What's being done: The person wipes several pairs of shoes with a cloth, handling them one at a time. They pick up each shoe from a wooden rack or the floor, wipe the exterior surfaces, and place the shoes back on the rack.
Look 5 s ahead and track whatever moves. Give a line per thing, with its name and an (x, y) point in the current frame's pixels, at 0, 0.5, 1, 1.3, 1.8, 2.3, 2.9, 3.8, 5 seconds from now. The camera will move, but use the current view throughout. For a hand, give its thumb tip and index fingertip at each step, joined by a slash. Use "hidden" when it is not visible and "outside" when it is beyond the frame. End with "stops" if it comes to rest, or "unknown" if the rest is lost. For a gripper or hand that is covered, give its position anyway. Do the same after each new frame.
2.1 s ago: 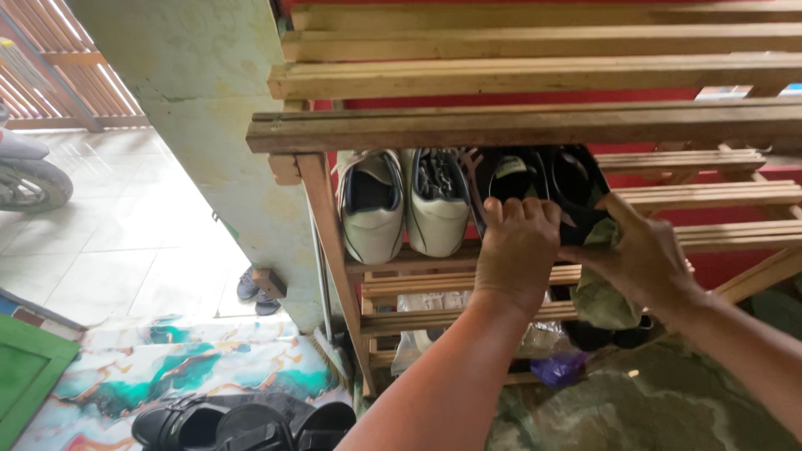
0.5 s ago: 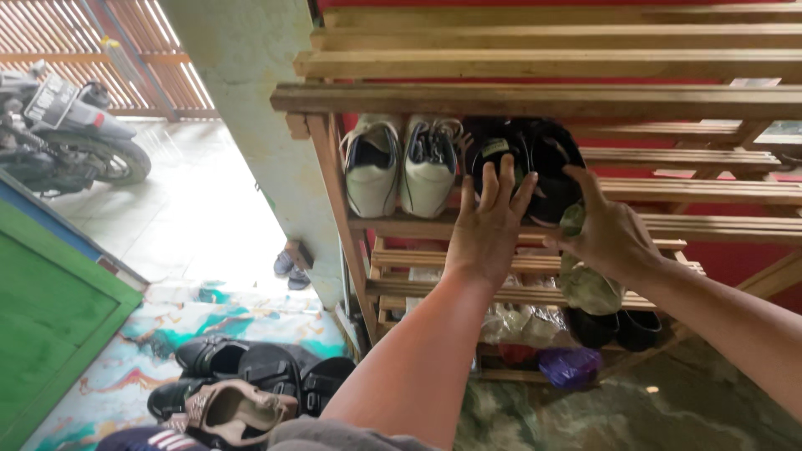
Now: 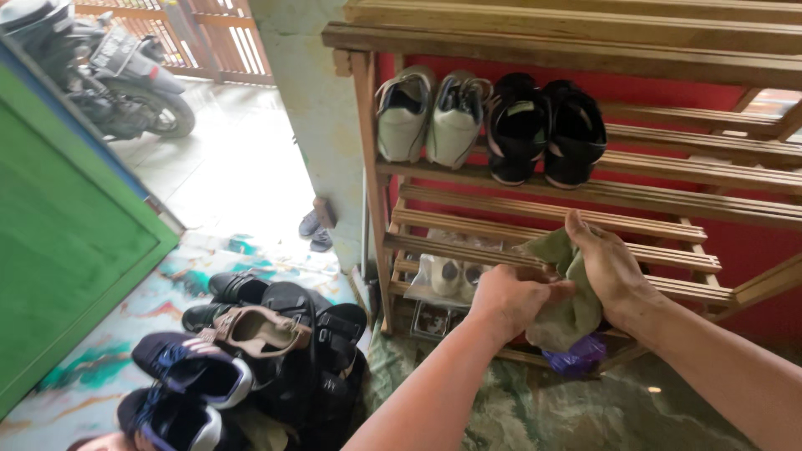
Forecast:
olive green cloth: (564, 294) (497, 364) (371, 401) (319, 425) (299, 439) (300, 444) (300, 433) (491, 288) (632, 146)
navy sneaker with white stripes: (169, 420) (169, 420) (169, 420) (169, 420) (157, 434) (163, 430) outside (414, 313) (444, 261)
left hand: (574, 284)/(546, 277) (494, 353)/(494, 361) (333, 440)/(331, 445) outside outside/(210, 427) (216, 445)/(199, 431) outside (446, 426)/(440, 395) (507, 239)/(491, 235)
right hand: (574, 205)/(557, 220) (491, 270)/(457, 311) (373, 358)/(375, 364) (326, 377)/(325, 385) (289, 405)/(295, 413) (288, 415)/(298, 421) (292, 395)/(294, 407) (464, 317)/(472, 309) (643, 158)/(641, 143)

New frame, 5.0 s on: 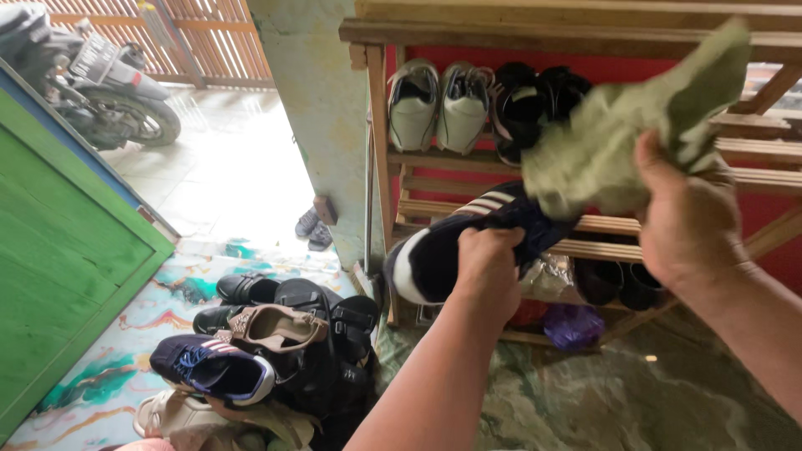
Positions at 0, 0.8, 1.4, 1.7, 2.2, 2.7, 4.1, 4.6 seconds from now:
olive green cloth: (633, 132) (577, 218) (661, 279) (553, 166) (590, 129) (614, 146) (641, 238) (651, 254)
navy sneaker with white stripes: (470, 244) (487, 230) (489, 209) (501, 224) (532, 225) (518, 240) (589, 185) (563, 210)
left hand: (525, 220)/(507, 219) (545, 233)/(544, 223) (525, 229)/(525, 223) (554, 249)/(556, 232) (553, 263)/(557, 257) (534, 249)/(537, 241) (551, 154)/(558, 156) (615, 217)/(621, 219)
right hand: (643, 141)/(639, 129) (605, 247)/(580, 219) (655, 301)/(659, 279) (618, 204)/(604, 170) (632, 191)/(601, 170) (667, 211)/(639, 171) (632, 275)/(616, 240) (615, 240)/(648, 217)

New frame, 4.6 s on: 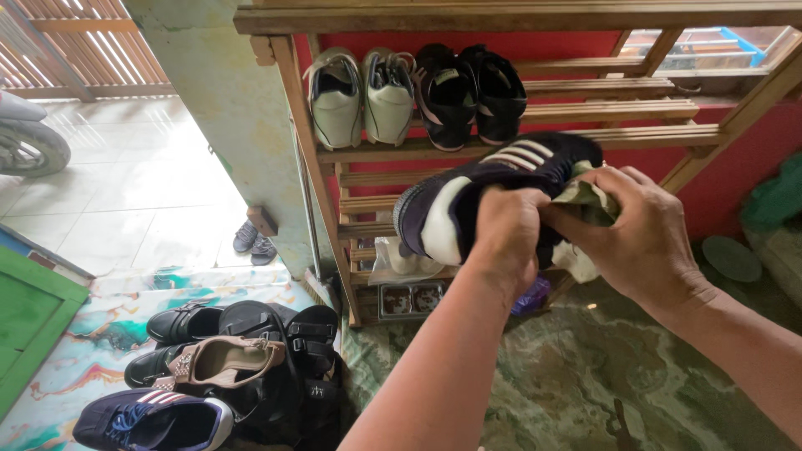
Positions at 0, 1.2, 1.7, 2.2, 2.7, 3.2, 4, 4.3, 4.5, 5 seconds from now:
olive green cloth: (581, 225) (576, 274) (516, 170) (577, 158) (585, 224) (590, 292) (559, 138) (538, 273) (579, 175) (571, 264)
navy sneaker with white stripes: (495, 194) (530, 230) (492, 217) (498, 233) (474, 217) (455, 205) (500, 223) (469, 197) (481, 204) (470, 206)
left hand: (545, 194)/(551, 194) (469, 191)/(479, 201) (540, 228)/(533, 212) (504, 239)/(499, 214) (491, 221)/(465, 195) (476, 218)/(439, 193) (503, 227)/(493, 188) (480, 222)/(479, 194) (491, 209)/(490, 179) (482, 216)/(482, 202)
right hand: (548, 218)/(573, 190) (559, 244)/(559, 237) (547, 192)/(528, 150) (577, 171)/(568, 125) (607, 225)/(591, 185) (617, 293)/(590, 250) (570, 186)/(564, 128) (575, 294)/(550, 276) (627, 196)/(610, 140) (595, 256)/(576, 247)

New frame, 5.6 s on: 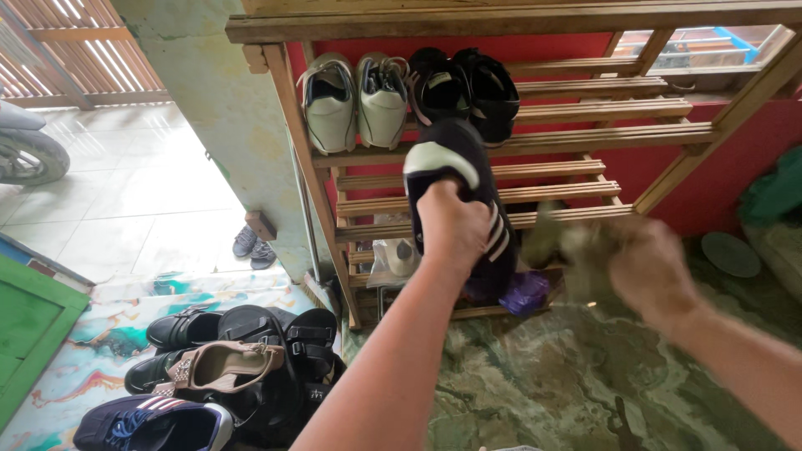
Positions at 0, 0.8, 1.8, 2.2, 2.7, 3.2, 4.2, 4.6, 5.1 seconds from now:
olive green cloth: (579, 251) (513, 247) (581, 209) (531, 351) (514, 266) (521, 240) (645, 183) (652, 198) (634, 211)
navy sneaker with white stripes: (461, 207) (450, 299) (464, 252) (448, 249) (480, 242) (511, 227) (521, 256) (491, 249) (496, 254)
left hand: (473, 206)/(469, 186) (518, 273)/(512, 275) (504, 254)/(503, 252) (472, 251)/(460, 243) (477, 235)/(496, 235) (488, 218)/(526, 221) (564, 260)/(539, 281) (544, 273)/(514, 282) (545, 276)/(524, 278)
right hand: (594, 248)/(586, 216) (540, 271)/(545, 270) (603, 212)/(586, 167) (551, 320)/(520, 292) (542, 278)/(515, 243) (535, 275)/(508, 241) (631, 204)/(649, 174) (648, 226)/(672, 173) (643, 222)/(653, 178)

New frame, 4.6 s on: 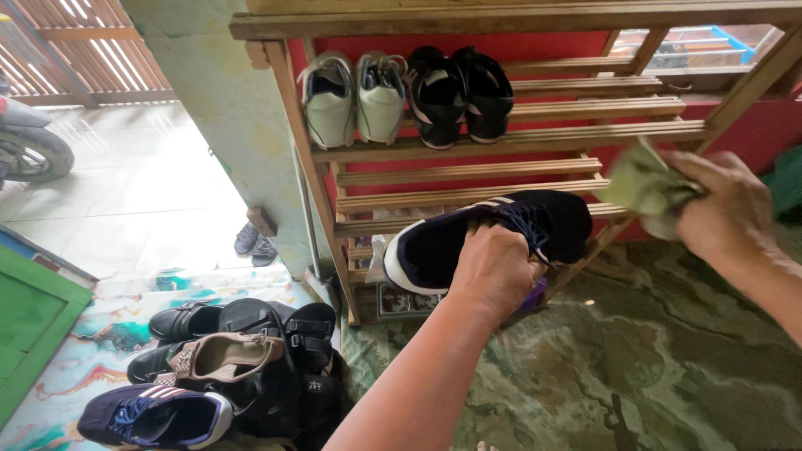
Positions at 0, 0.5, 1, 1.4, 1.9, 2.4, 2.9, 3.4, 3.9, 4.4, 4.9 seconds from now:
olive green cloth: (649, 188) (631, 200) (611, 213) (590, 228) (584, 204) (553, 184) (534, 194) (526, 194) (523, 215) (494, 223) (517, 208)
navy sneaker with white stripes: (489, 241) (494, 245) (503, 264) (483, 258) (464, 246) (449, 235) (454, 243) (459, 241) (464, 237) (498, 264) (465, 222)
left hand: (542, 262)/(512, 272) (542, 266)/(522, 268) (549, 292)/(529, 289) (541, 295)/(519, 291) (512, 270)/(492, 272) (500, 262)/(484, 259) (501, 261)/(487, 258) (511, 261)/(493, 261) (534, 271)/(519, 249) (540, 301)/(537, 299) (508, 216)/(508, 223)
right hand: (646, 216)/(669, 163) (640, 211)/(649, 167) (623, 222)/(618, 172) (641, 237)/(602, 200) (590, 222)/(599, 178) (564, 198)/(570, 151) (563, 210)/(543, 162) (554, 200)/(536, 167) (535, 226)/(531, 209) (486, 235)/(489, 209) (501, 225)/(508, 212)

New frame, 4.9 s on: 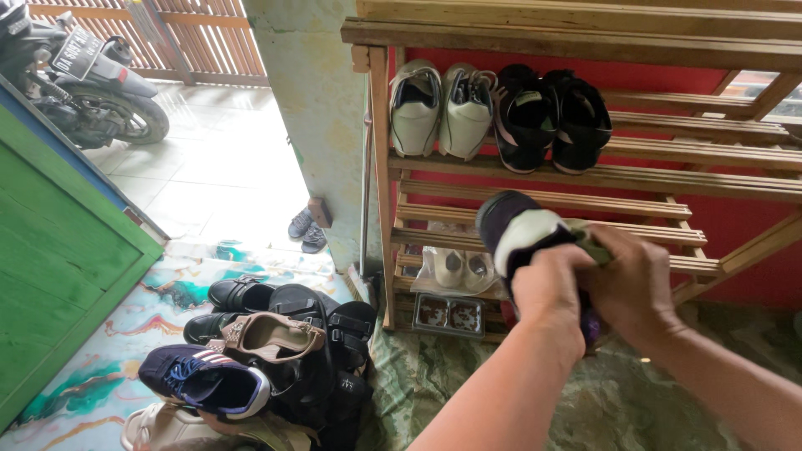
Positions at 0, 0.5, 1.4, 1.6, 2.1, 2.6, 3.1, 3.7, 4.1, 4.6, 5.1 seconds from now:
olive green cloth: (591, 244) (558, 271) (582, 274) (540, 183) (538, 191) (628, 281) (688, 325) (671, 306) (707, 268) (638, 215) (588, 343)
navy sneaker with white stripes: (533, 251) (510, 251) (477, 238) (482, 241) (460, 230) (494, 232) (568, 246) (589, 244) (601, 248) (586, 268) (542, 245)
left hand: (584, 253)/(581, 260) (483, 212)/(519, 223) (448, 211)/(466, 213) (453, 207)/(470, 209) (398, 201)/(429, 204) (419, 204)/(451, 198) (504, 219)/(521, 218) (516, 219)/(530, 209) (510, 224)/(525, 212) (552, 232)/(567, 232) (506, 210)/(506, 211)
right hand: (570, 260)/(580, 247) (548, 289)/(559, 240) (580, 283)/(577, 263) (565, 218)/(546, 192) (564, 221)/(540, 186) (627, 281)/(618, 246) (690, 316)/(689, 299) (702, 323)/(683, 274) (737, 291)/(732, 267) (634, 270)/(631, 207) (621, 352)/(612, 343)

